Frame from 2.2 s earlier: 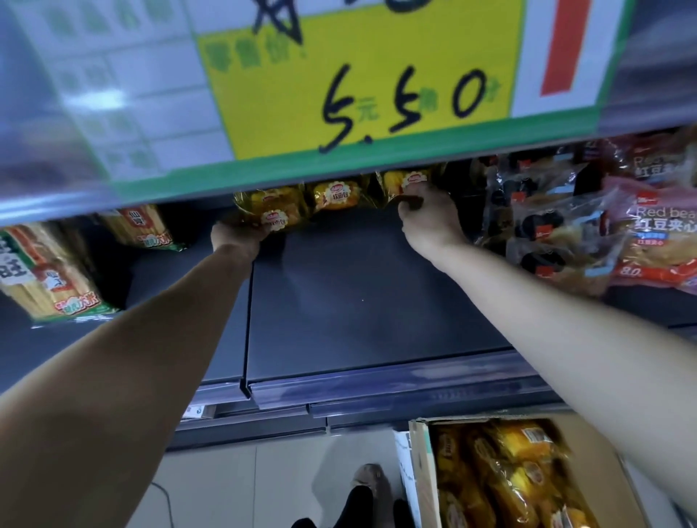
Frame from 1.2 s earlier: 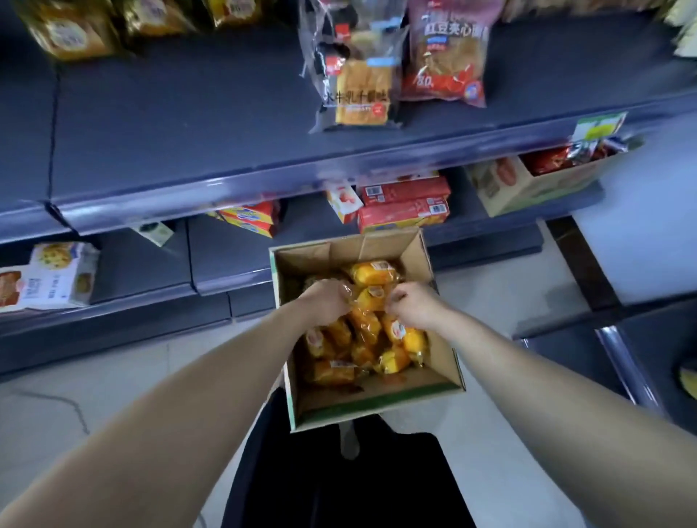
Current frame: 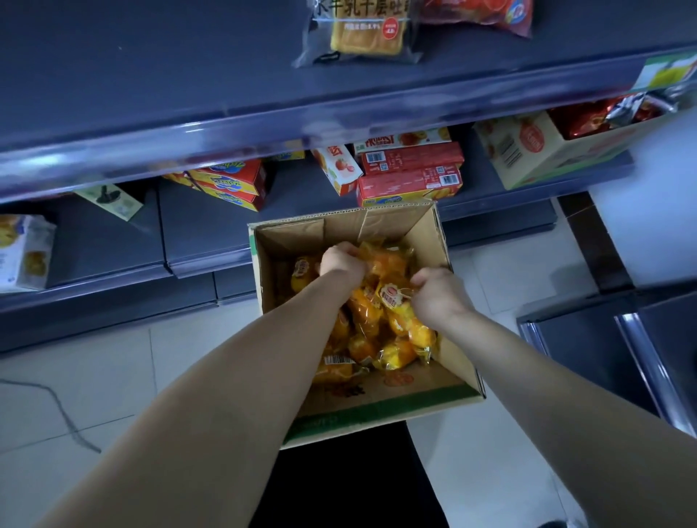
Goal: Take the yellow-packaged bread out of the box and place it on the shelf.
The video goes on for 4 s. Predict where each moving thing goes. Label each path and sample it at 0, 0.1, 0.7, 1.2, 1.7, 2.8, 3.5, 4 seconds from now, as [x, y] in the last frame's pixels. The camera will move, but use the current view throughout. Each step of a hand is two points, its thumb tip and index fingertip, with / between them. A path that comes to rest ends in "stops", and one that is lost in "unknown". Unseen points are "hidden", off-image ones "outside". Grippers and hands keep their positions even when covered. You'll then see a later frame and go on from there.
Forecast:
yellow packaged bread: [381, 261] [376, 258] [206, 26] outside outside outside outside outside
yellow packaged bread: [399, 302] [398, 299] [377, 84] outside outside outside stops
left hand: [369, 263]/[362, 253] [355, 258]/[357, 243] [129, 69]/[118, 18] outside outside outside outside [205, 118]/[229, 118]
right hand: [418, 295]/[412, 275] [424, 291]/[411, 271] [442, 75]/[400, 22] outside outside outside outside [294, 108]/[279, 96]

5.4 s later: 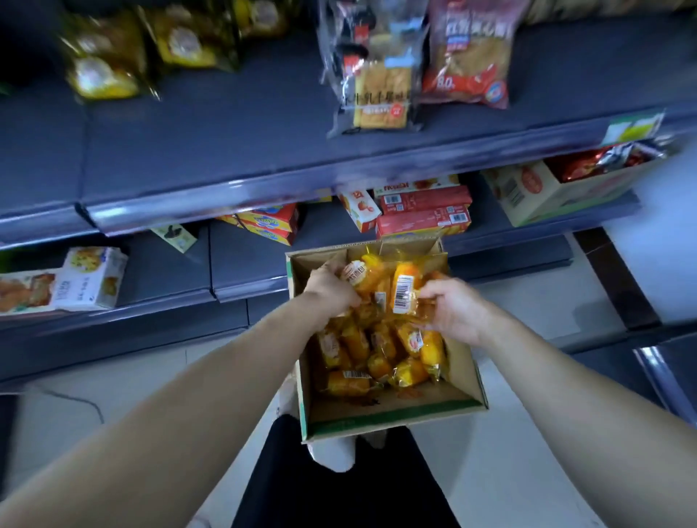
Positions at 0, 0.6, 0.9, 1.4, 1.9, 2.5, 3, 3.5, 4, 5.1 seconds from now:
yellow packaged bread: [362, 272] [273, 67] [196, 58] [131, 71] [117, 67] [131, 74] [155, 86] [154, 83] [184, 54] [184, 62]
yellow packaged bread: [406, 291] [403, 78] [331, 53] [262, 77] [251, 65] [265, 37] [266, 39] [266, 42] [267, 36] [267, 36]
left hand: [359, 300]/[350, 265] [260, 125]/[256, 65] [180, 86]/[172, 49] [122, 98]/[91, 59] [106, 88]/[79, 53] [119, 89]/[99, 54] [136, 95]/[127, 65] [137, 94]/[124, 56] [149, 56]/[134, 14] [351, 310]/[351, 317]
right hand: [415, 295]/[402, 285] [385, 46]/[365, 47] outside/[283, 34] outside/[233, 32] [227, 9]/[243, 6] outside/[305, 4] unknown

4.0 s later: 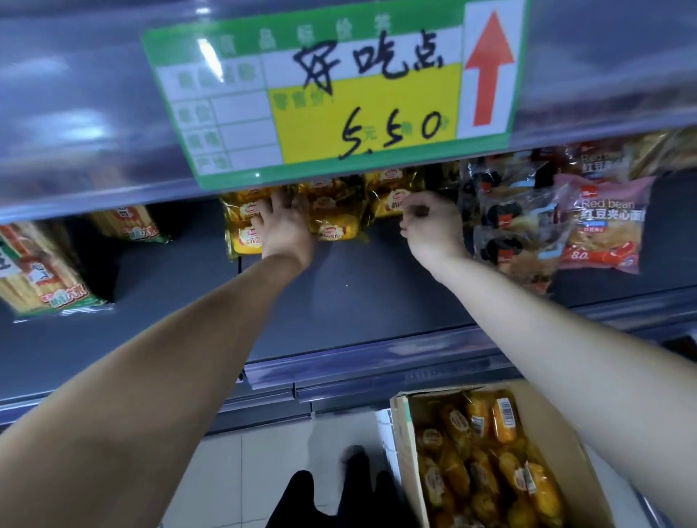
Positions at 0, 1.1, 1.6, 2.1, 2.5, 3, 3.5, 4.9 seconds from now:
yellow packaged bread: hidden hidden [457, 465] [514, 457] [551, 371] [410, 310] [316, 299] [298, 291]
yellow packaged bread: hidden [556, 508] [532, 493] [567, 463] [643, 368] [533, 261] [419, 236] [399, 211]
left hand: [308, 231]/[298, 197] [481, 471]/[475, 474] [471, 473]/[453, 433] [482, 435]/[491, 426] [480, 346]/[488, 347] [366, 301]/[381, 277] [290, 304]/[299, 277] [285, 298]/[276, 274]
right hand: [406, 213]/[394, 207] [536, 478]/[527, 458] [540, 525]/[521, 486] [563, 433]/[563, 439] [694, 334]/[636, 356] [543, 250]/[540, 254] [422, 227]/[446, 194] [385, 217]/[394, 200]

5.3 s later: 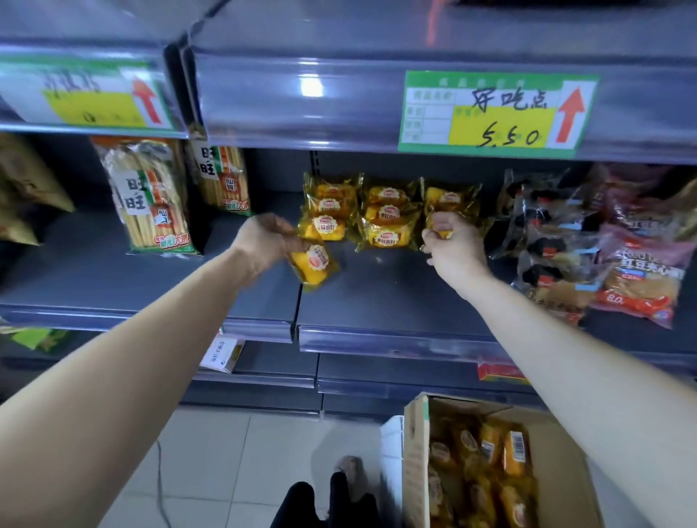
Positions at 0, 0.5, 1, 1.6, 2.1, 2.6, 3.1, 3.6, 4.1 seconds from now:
yellow packaged bread: [311, 260] [336, 242] [330, 247] stops
yellow packaged bread: hidden hidden hidden [449, 510] [440, 506] [504, 467] [558, 377] [432, 326] [338, 279]
yellow packaged bread: [516, 508] [516, 508] [516, 508] [516, 508] [513, 504] [525, 484] [628, 386] [553, 289] [394, 249]
left hand: [307, 248]/[296, 235] [340, 236]/[359, 217] [338, 226]/[351, 216] [471, 487]/[467, 472] [442, 487]/[443, 461] [493, 464]/[497, 446] [541, 357]/[533, 332] [432, 299]/[440, 311] [341, 289]/[345, 268]
right hand: [423, 228]/[426, 218] [422, 235]/[420, 227] [441, 255]/[431, 246] [535, 483]/[527, 485] [516, 513]/[515, 471] [523, 486]/[525, 455] [662, 379]/[657, 364] [570, 275]/[591, 274] [413, 238]/[428, 231]

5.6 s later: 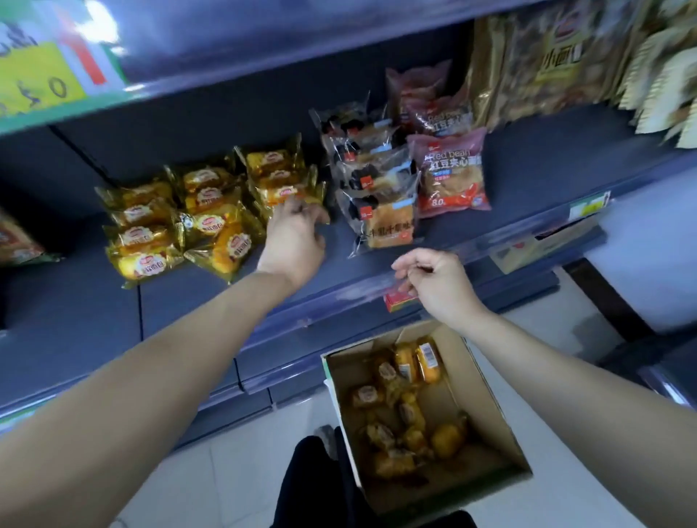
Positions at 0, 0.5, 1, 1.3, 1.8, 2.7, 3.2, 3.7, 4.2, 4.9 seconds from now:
yellow packaged bread: [231, 248] [231, 248] [231, 248] [231, 248] [231, 248] [231, 248] [231, 248] [231, 248] [226, 239] [217, 243]
yellow packaged bread: [367, 395] [367, 395] [374, 392] [376, 384] [392, 372] [188, 315] [153, 291] [137, 286] stops
yellow packaged bread: [388, 376] [388, 376] [389, 373] [399, 371] [432, 368] [283, 284] [217, 262] [228, 257] [203, 264] [160, 286]
left hand: [312, 231]/[320, 215] [385, 394]/[385, 392] [379, 385]/[388, 393] [371, 378]/[370, 382] [402, 381]/[383, 341] [184, 327]/[189, 296] [143, 296]/[154, 277] [190, 251]/[186, 231] [179, 239]/[197, 218] [247, 256]/[264, 247]
right hand: [414, 269]/[394, 269] [430, 385]/[424, 385] [395, 376]/[402, 379] [406, 371]/[411, 368] [439, 386]/[425, 337] [282, 254]/[294, 223] [239, 239]/[261, 214] [257, 247]/[274, 222] [242, 257]/[259, 232] [302, 270]/[298, 261]

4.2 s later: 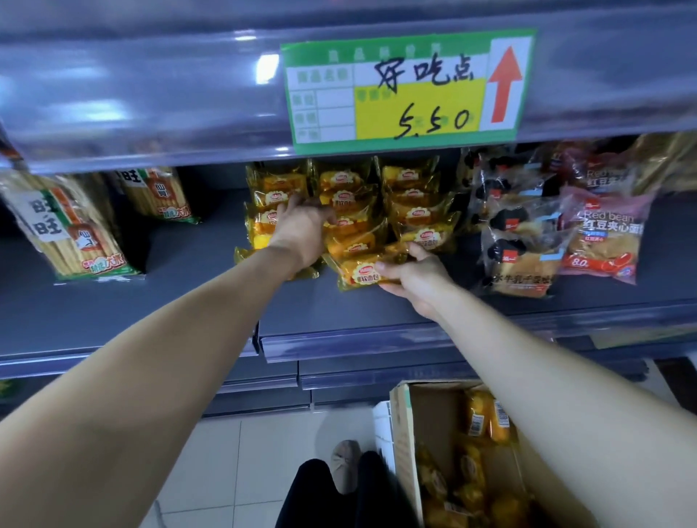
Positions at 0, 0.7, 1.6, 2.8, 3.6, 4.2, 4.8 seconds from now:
yellow packaged bread: [368, 270] [349, 282] stops
yellow packaged bread: [431, 476] [431, 476] [434, 482] [443, 325] [330, 294] [313, 299] [269, 285]
yellow packaged bread: [470, 464] [470, 464] [474, 455] [554, 324] [415, 250] [407, 259] [391, 265]
left hand: [316, 231]/[335, 216] [390, 268]/[405, 263] [443, 469]/[434, 463] [434, 326]/[433, 305] [310, 295]/[316, 282] [293, 305]/[293, 291] [246, 287]/[244, 274]
right hand: [371, 265]/[386, 243] [431, 294]/[426, 284] [469, 455]/[475, 448] [561, 317]/[558, 307] [407, 251]/[403, 230] [402, 239]/[391, 217] [385, 251]/[373, 243]

